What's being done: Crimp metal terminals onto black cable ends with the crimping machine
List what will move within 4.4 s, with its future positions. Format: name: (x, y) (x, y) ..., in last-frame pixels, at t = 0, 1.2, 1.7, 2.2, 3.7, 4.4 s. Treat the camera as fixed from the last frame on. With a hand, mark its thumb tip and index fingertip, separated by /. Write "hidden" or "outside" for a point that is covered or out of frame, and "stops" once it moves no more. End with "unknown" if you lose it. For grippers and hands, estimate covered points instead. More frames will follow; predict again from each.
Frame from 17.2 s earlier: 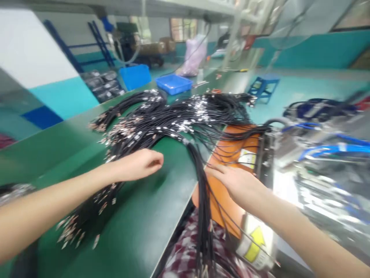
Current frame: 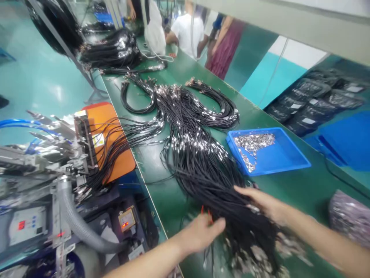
large bundle of black cables with metal terminals: (205, 174) (203, 176) (230, 171) (218, 161) stops
orange-handled scissors: (206, 214) (206, 214) (206, 214) (206, 214) (208, 200) (208, 200)
left hand: (224, 215)/(221, 213) (202, 213)/(201, 226) (260, 200)/(255, 198) unknown
right hand: (231, 189)/(226, 195) (226, 200)/(223, 215) (286, 190)/(277, 188) (205, 228)/(199, 222) outside outside

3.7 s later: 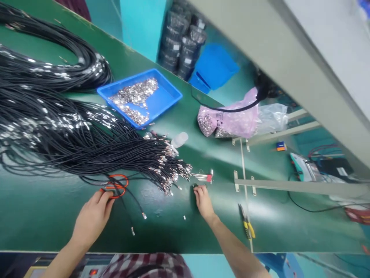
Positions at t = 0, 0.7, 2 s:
large bundle of black cables with metal terminals: (81, 143) (81, 143) (79, 155)
orange-handled scissors: (116, 185) (117, 186) (107, 214)
left hand: (114, 199)/(114, 196) (115, 198)/(115, 196) (97, 234)/(100, 228)
right hand: (196, 190)/(195, 189) (205, 184)/(203, 183) (129, 172)/(119, 161)

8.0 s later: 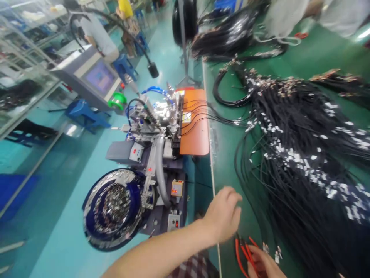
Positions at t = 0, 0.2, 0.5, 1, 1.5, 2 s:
orange-handled scissors: hidden (231, 263) (170, 261) (156, 260) (150, 244) (156, 235)
left hand: (238, 209)/(243, 199) outside outside (131, 240)/(142, 221) (135, 246)/(142, 226) (141, 243)/(145, 222)

